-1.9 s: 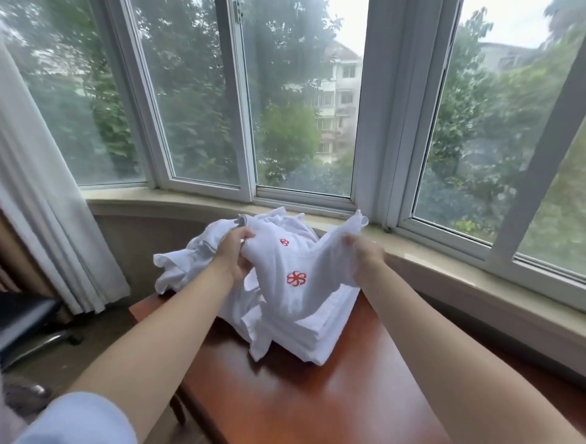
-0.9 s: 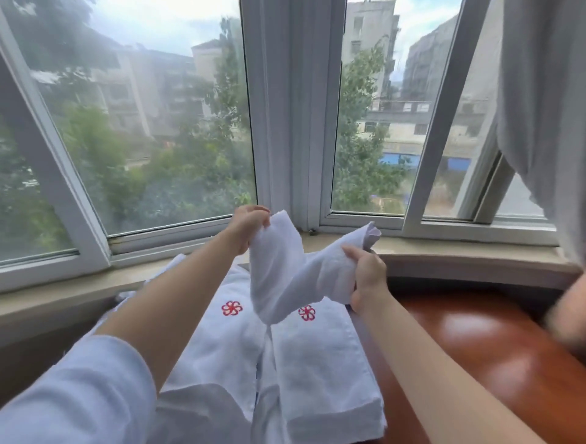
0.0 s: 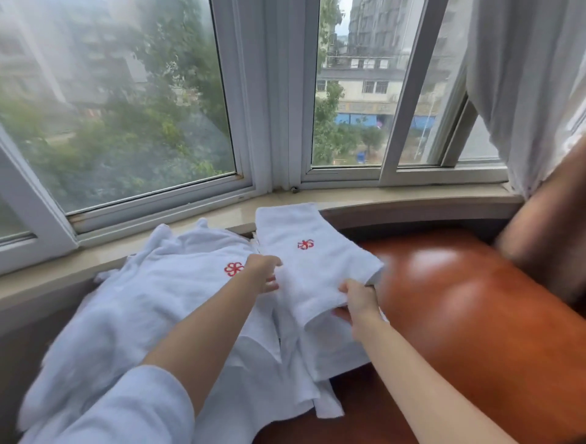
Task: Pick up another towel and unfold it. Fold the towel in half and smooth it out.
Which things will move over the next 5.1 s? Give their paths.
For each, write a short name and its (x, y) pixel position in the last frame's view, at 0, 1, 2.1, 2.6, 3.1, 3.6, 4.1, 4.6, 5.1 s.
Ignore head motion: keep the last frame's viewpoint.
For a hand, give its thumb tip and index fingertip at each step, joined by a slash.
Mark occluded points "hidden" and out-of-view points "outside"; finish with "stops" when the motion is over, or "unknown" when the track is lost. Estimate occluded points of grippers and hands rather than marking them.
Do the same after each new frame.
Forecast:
white towel with red flower: (309, 254) (315, 266) stops
white towel with red flower: (197, 284) (197, 284) (199, 286) (172, 244) (162, 279) (166, 303) (154, 307) (189, 292) (313, 245)
left hand: (283, 266)/(280, 263) (235, 301)/(241, 297) (124, 289)/(116, 297) (37, 159)/(42, 168) (75, 307)/(99, 291) (54, 279)/(61, 305) (58, 356)/(60, 328) (73, 298)/(74, 255) (244, 280)/(261, 235)
right hand: (341, 291)/(338, 277) (310, 300)/(324, 281) (163, 304)/(173, 303) (144, 270)/(168, 254) (117, 255)/(110, 258) (137, 285)/(140, 302) (56, 330)/(72, 293) (115, 308)/(148, 290) (300, 274)/(315, 247)

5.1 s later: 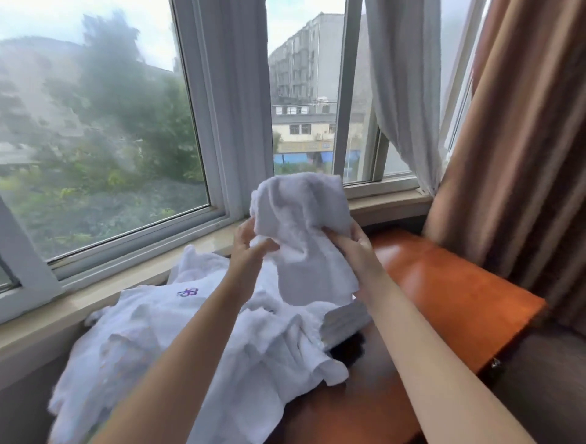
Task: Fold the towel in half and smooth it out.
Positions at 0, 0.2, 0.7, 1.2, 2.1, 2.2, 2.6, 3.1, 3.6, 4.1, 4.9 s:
white towel with red flower: (304, 238) (364, 220) (419, 253) (484, 242) (454, 233) (455, 232) (474, 232) (462, 239) (412, 246) (406, 249) (427, 249)
left hand: (281, 247)/(281, 221) (343, 245)/(317, 206) (393, 253)/(397, 253) (462, 237)/(467, 239) (440, 228)/(437, 231) (443, 228)/(439, 231) (472, 233)/(468, 235) (445, 234)/(443, 236) (437, 266)/(435, 270) (429, 271)/(423, 266) (420, 263)/(417, 271)
right hand: (320, 231)/(323, 217) (389, 218)/(384, 201) (438, 244)/(432, 239) (497, 232)/(488, 230) (457, 221)/(449, 223) (456, 219)/(449, 221) (475, 217)/(454, 219) (450, 217)/(451, 217) (436, 250)/(426, 252) (426, 253)/(427, 249) (449, 250)/(455, 251)

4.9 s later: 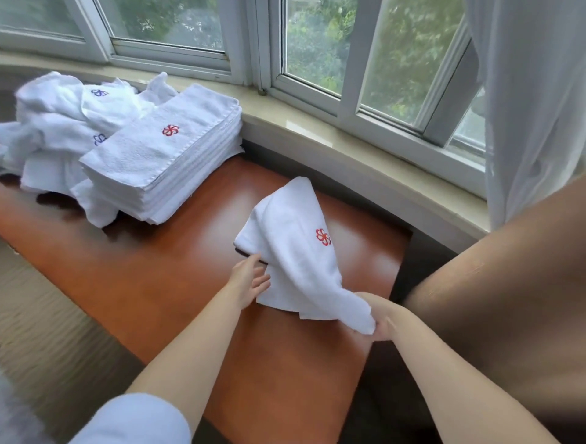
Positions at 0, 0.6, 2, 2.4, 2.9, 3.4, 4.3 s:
white towel with red flower: (298, 256) (304, 210) (297, 322) (291, 327) (294, 345) (288, 352) (284, 331)
left hand: (264, 255)/(259, 260) (251, 169)/(254, 166) (225, 361)/(222, 353) (209, 414)/(199, 414) (243, 392)/(216, 368) (218, 347)/(211, 335) (185, 252)/(193, 276)
right hand: (340, 300)/(336, 307) (353, 207)/(351, 201) (317, 345)/(323, 315) (307, 360)/(309, 325) (333, 343)/(336, 329) (324, 294)/(338, 271) (345, 242)/(345, 240)

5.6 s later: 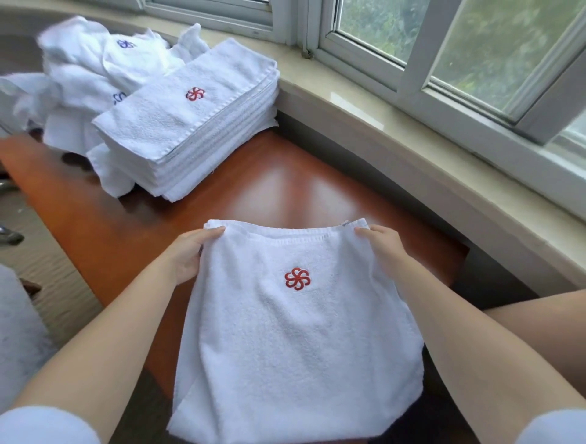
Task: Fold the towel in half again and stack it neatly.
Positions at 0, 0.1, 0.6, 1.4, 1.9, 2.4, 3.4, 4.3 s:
white towel with red flower: (299, 330) (299, 329) (287, 318) (234, 256) (262, 269) (250, 226) (276, 289) (273, 323)
left hand: (227, 229)/(231, 235) (221, 225)/(221, 229) (153, 209)/(151, 225) outside (67, 184)/(48, 178) (14, 198)/(14, 191) (152, 258)/(143, 260) (194, 310)/(190, 310)
right hand: (355, 233)/(357, 236) (351, 232)/(351, 234) (392, 202)/(387, 213) (514, 115)/(471, 154) (445, 134)/(458, 109) (476, 172)/(497, 135) (392, 243)/(392, 229) (368, 297)/(374, 291)

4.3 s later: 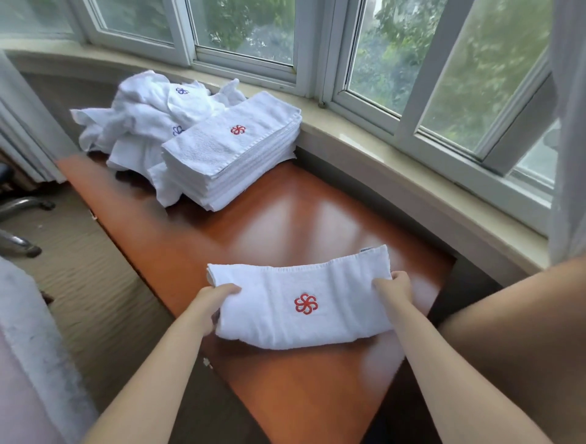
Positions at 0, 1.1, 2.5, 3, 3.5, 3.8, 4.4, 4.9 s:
white towel with red flower: (303, 302) (199, 341) (73, 142) (89, 98) (108, 77) (106, 57) (176, 41) (222, 101)
left hand: (242, 289)/(235, 291) (117, 297)/(132, 287) (45, 99)/(45, 96) (79, 55)/(65, 51) (112, 42)/(102, 39) (133, 32)/(120, 27) (223, 5)/(209, 1) (245, 106)/(243, 106)
right hand: (378, 284)/(382, 279) (258, 268)/(262, 258) (108, 109)/(118, 111) (125, 66)/(130, 64) (134, 49)/(137, 46) (134, 43)/(120, 33) (192, 43)/(168, 21) (219, 114)/(232, 107)

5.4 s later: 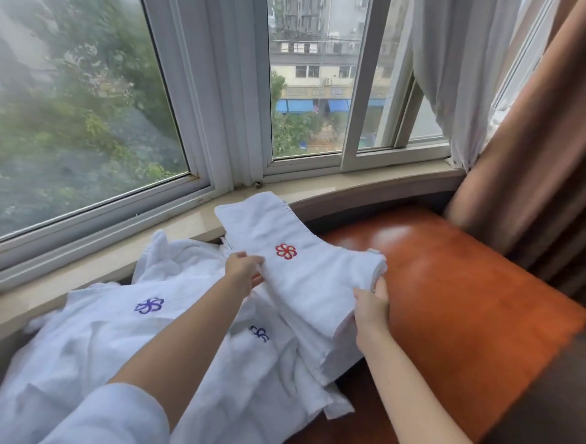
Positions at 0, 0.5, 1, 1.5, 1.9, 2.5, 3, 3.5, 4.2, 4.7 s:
white towel with red flower: (295, 258) (298, 269) (297, 280) (297, 280) (297, 280) (297, 280) (297, 280) (297, 280) (297, 280) hidden
white towel with purple flower: (137, 316) (137, 316) (137, 316) (154, 321) (147, 333) (119, 365) (173, 367) (150, 368) (210, 310) (352, 255)
left hand: (264, 262)/(255, 255) (285, 292)/(258, 261) (272, 338)/(279, 321) (161, 362)/(151, 334) (88, 387)/(58, 418) (21, 405)/(45, 381) outside/(84, 397) (28, 398)/outside (118, 383)/(96, 328) (306, 317)/(318, 269)
right hand: (354, 292)/(364, 264) (338, 324)/(368, 299) (334, 367)/(349, 355) (245, 372)/(239, 367) (162, 395)/(199, 317) (103, 437)/(92, 420) (230, 387)/(254, 337) outside/(167, 342) (216, 329)/(219, 323) (424, 275)/(421, 262)

